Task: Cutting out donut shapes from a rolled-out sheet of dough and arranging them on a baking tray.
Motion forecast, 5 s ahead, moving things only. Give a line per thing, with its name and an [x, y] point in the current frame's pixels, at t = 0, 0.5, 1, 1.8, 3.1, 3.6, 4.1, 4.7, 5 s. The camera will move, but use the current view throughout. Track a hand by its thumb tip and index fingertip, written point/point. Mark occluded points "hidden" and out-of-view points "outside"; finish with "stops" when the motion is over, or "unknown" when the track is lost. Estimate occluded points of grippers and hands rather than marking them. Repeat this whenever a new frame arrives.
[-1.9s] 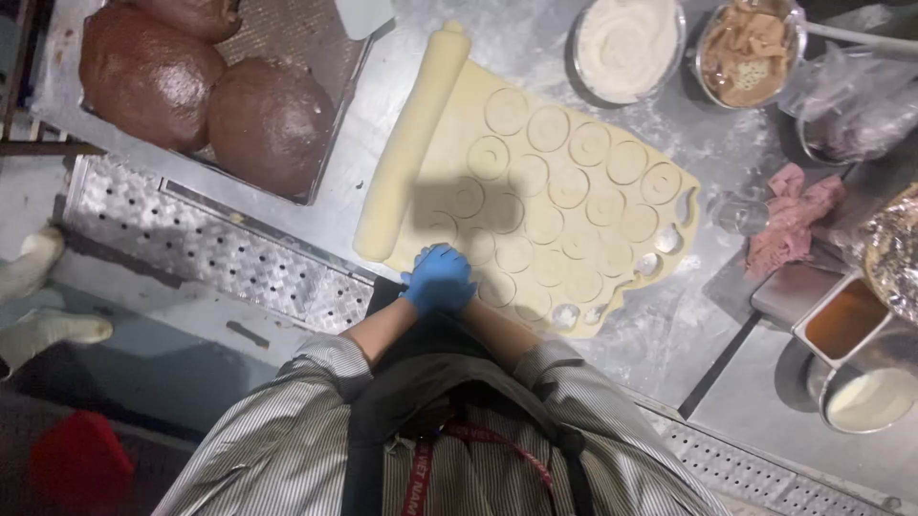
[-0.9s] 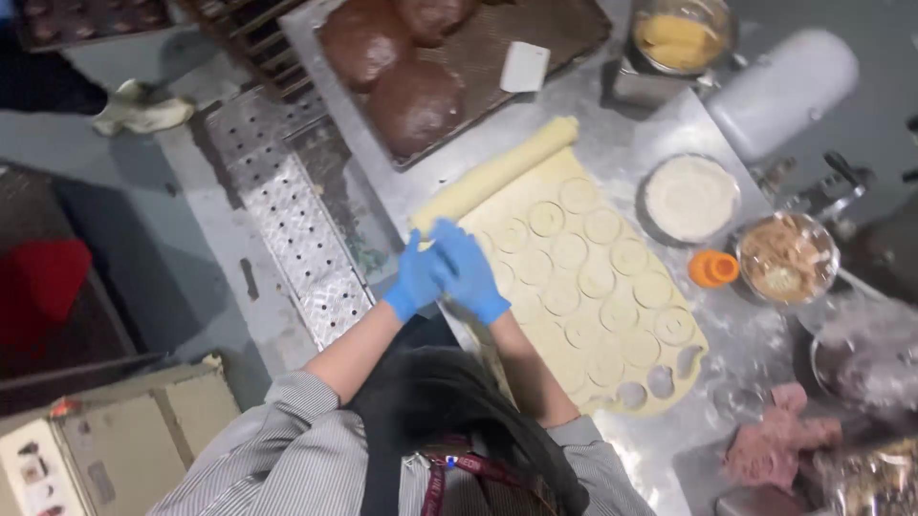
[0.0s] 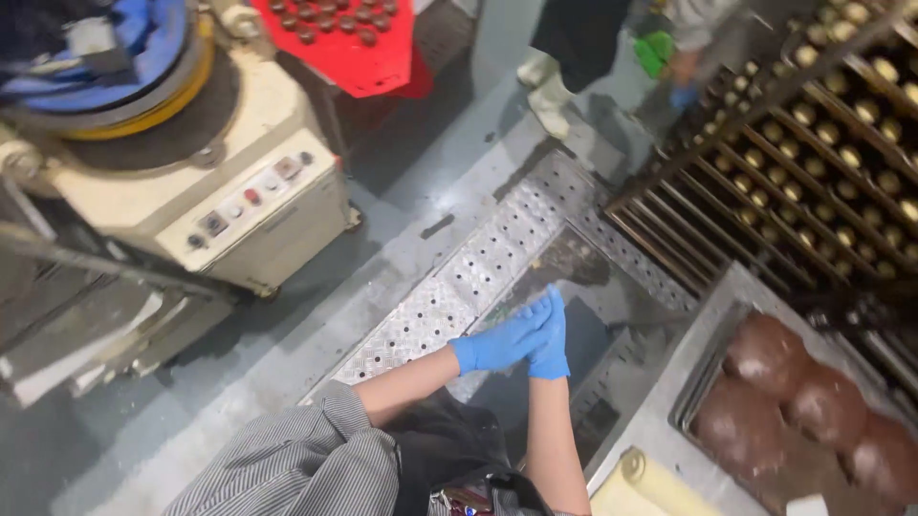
left hand: [538, 340]/[552, 318] [254, 257]/[256, 219] [31, 227]/[71, 196] [22, 340]/[13, 332] [412, 418]/[435, 452] [488, 493]/outside outside outside outside
right hand: [551, 287]/[549, 307] [273, 190]/[229, 182] outside [33, 89]/[41, 83] outside outside outside outside outside

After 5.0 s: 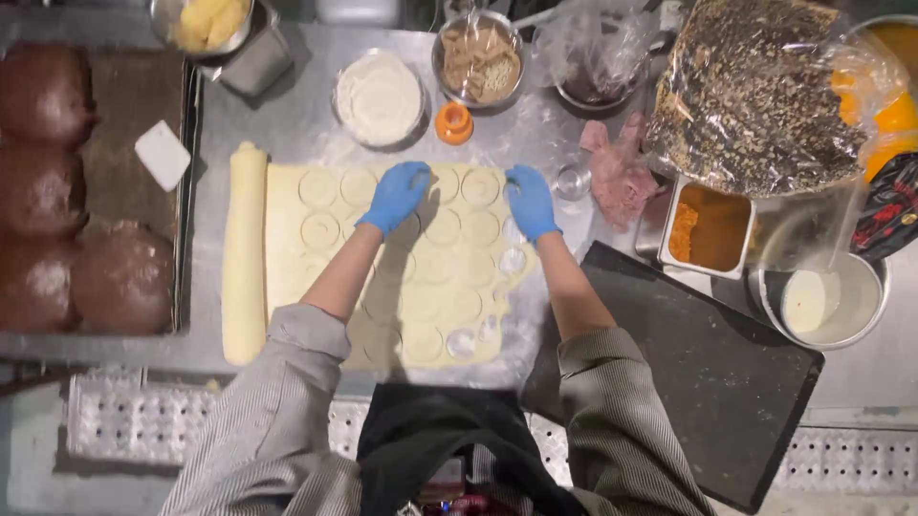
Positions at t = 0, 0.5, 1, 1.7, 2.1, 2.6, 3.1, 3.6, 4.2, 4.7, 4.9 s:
dough ring: [480, 186] [494, 210] [491, 223] [618, 275] stops
dough ring: [442, 185] [442, 185] [457, 194] [559, 281] [569, 304] [577, 312] [588, 311] [599, 312] stops
dough ring: hidden hidden hidden [506, 234] [506, 234] [506, 234] [506, 234] [506, 234] [477, 237] [562, 341] [567, 343]
dough ring: hidden hidden hidden [469, 232] [469, 232] [469, 232] [469, 232] [469, 232] [454, 226] [489, 259] [569, 338]
left hand: [428, 182]/[427, 175] [436, 180]/[431, 170] [453, 191]/[452, 182] [554, 263]/[562, 264] [509, 265]/[511, 257] [487, 268]/[491, 260] [483, 263]/[486, 254] [455, 224]/[456, 215] [448, 237]/[450, 222] [475, 254]/[478, 245] [557, 319]/[563, 315]
right hand: [509, 186]/[509, 172] [497, 202]/[504, 190] [487, 226]/[492, 213] [583, 286]/[586, 269] [590, 294]/[601, 284] [611, 295]/[628, 281] [593, 310]/[617, 300] [512, 224]/[535, 200] [484, 247]/[482, 236] [559, 344]/[571, 333] [576, 342]/[588, 329]

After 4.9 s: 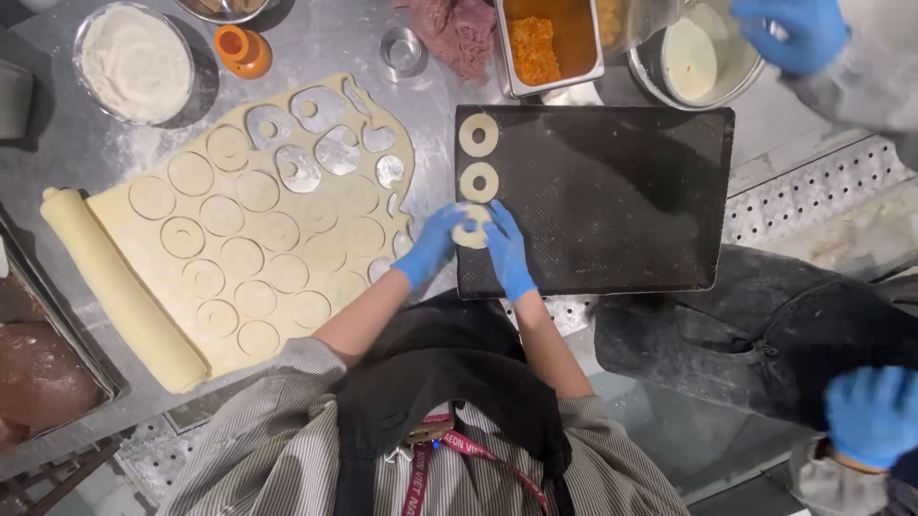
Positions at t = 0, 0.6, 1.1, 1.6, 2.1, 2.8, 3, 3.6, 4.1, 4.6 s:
dough ring: [472, 225] [492, 266] stops
dough ring: hidden hidden hidden [365, 214] [371, 207] [542, 122] stops
dough ring: hidden hidden hidden [336, 213] [310, 197] [342, 195] [414, 181] [532, 179] [540, 173] [540, 173]
left hand: [462, 208]/[469, 200] [308, 178]/[307, 169] [311, 189]/[304, 184] [339, 218]/[335, 204] [291, 192]/[311, 181] [312, 187]/[331, 175] [388, 167]/[409, 163] [386, 188]/[399, 177] [309, 199]/[320, 184] [300, 204]/[304, 191]
right hand: [488, 222]/[496, 202] [457, 225]/[455, 209] [419, 148]/[413, 138] [372, 217]/[363, 203] [362, 217]/[366, 199] [527, 132]/[559, 101] [539, 132]/[572, 110] [525, 204]/[551, 158] [553, 160]/[585, 119] [490, 175]/[491, 160]

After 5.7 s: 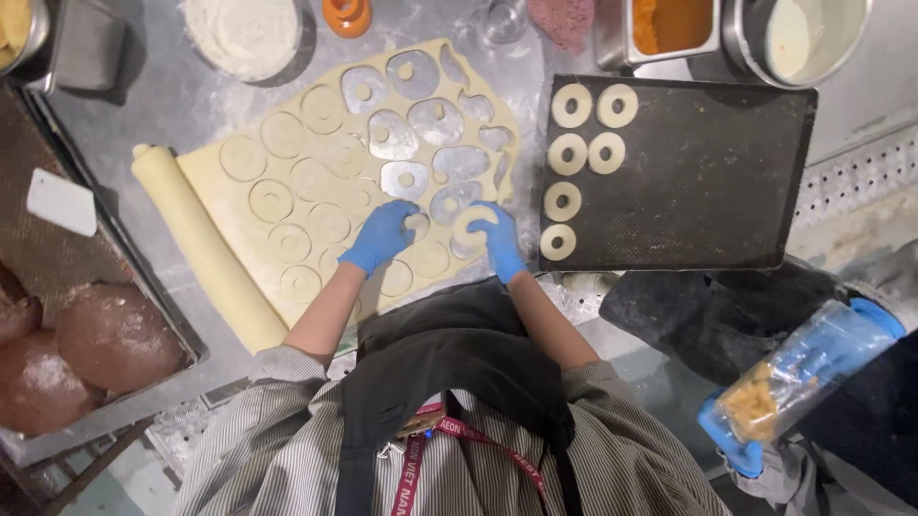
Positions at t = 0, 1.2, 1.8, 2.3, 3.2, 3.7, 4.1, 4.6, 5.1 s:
dough ring: [475, 225] [599, 193] stops
dough ring: [415, 225] [387, 233] [380, 245] [382, 194] [410, 233] [421, 203] [411, 211] [490, 213] [590, 231]
left hand: [414, 232]/[417, 217] [396, 242]/[389, 226] [392, 257]/[394, 236] [397, 208]/[396, 182] [401, 250]/[414, 231] [419, 210]/[424, 192] [398, 187]/[420, 188] [482, 201]/[487, 189] [488, 194]/[484, 169]
right hand: [474, 224]/[471, 205] [470, 204]/[468, 188] [396, 264]/[403, 251] [408, 248]/[398, 234] [442, 239]/[441, 246] [448, 201]/[448, 185] [403, 232]/[405, 219] [484, 219]/[478, 216] [584, 235]/[613, 207]

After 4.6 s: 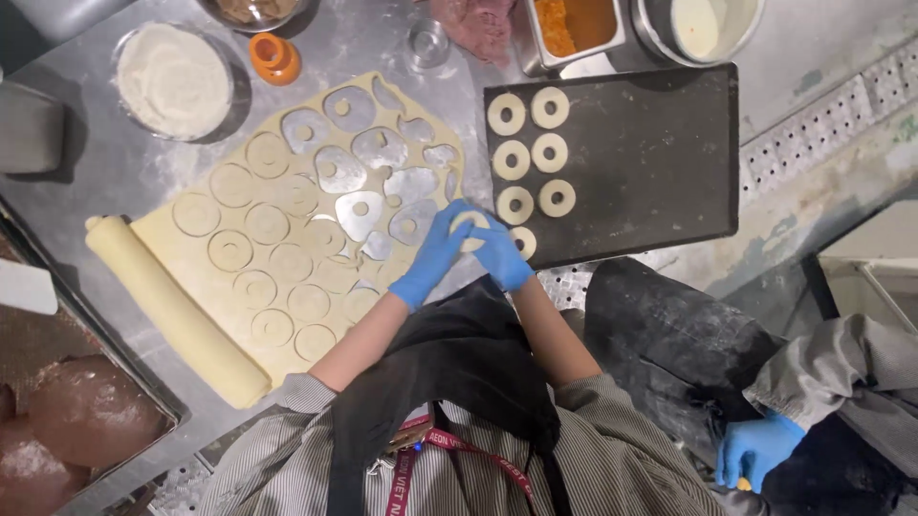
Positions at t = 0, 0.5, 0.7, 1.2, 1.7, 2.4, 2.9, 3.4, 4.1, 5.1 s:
rolled-out dough sheet: [287, 241] [287, 241] [287, 241] [287, 241] [318, 224] [293, 216] stops
dough ring: [469, 229] [568, 240] [575, 235] [561, 235] stops
dough ring: hidden hidden hidden hidden hidden [332, 168] [552, 138] [600, 88] [595, 100] [595, 100]
dough ring: hidden hidden hidden hidden hidden [238, 207] [309, 207] [379, 195] [607, 140] [590, 144]
left hand: [461, 219]/[466, 208] [466, 212]/[460, 189] [403, 188]/[393, 167] [229, 161]/[222, 152] [241, 171]/[230, 170] [246, 205]/[237, 192] [287, 208]/[300, 194] [353, 197]/[365, 184] [430, 194]/[426, 180] [167, 188]/[157, 189]
right hand: [465, 236]/[459, 234] [565, 244]/[589, 214] [573, 234]/[602, 208] [393, 129]/[386, 101] [323, 91]/[314, 82] [339, 172]/[332, 148] [554, 135]/[559, 119] [589, 100]/[613, 66] [613, 136]/[628, 122] [289, 161]/[277, 153]

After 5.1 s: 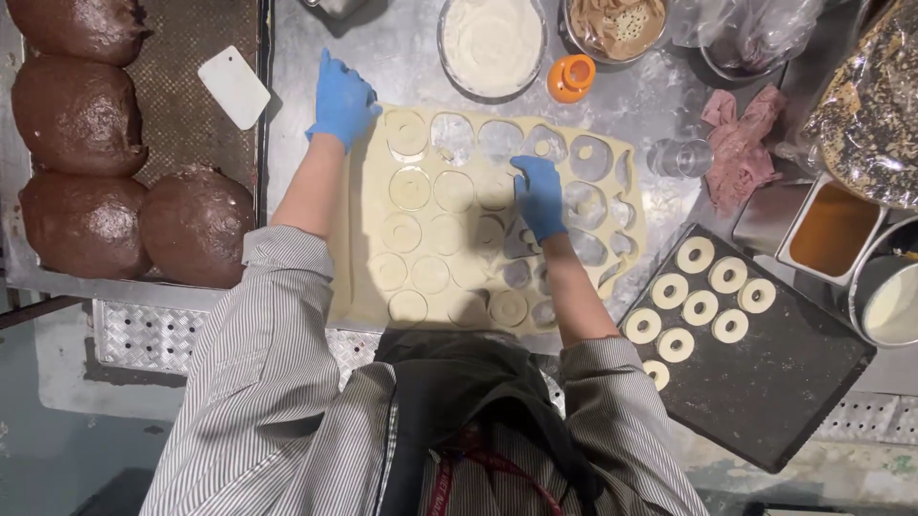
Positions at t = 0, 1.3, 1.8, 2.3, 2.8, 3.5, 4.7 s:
dough ring: hidden [589, 293] [708, 340] [706, 344] [743, 363] stops
dough ring: [406, 133] [401, 118] [491, 154] [514, 190] [687, 368] [708, 388] [708, 388]
left hand: [379, 111]/[369, 105] [397, 99]/[390, 102] [472, 140]/[485, 131] [511, 184]/[510, 166] [671, 301]/[671, 294] [513, 223]/[522, 210] [486, 223]/[493, 216]
right hand: [517, 175]/[514, 163] [581, 292]/[587, 275] [699, 331]/[704, 325] [702, 343]/[719, 343] [685, 364]/[688, 356] [550, 273]/[545, 259] [517, 310]/[530, 296]

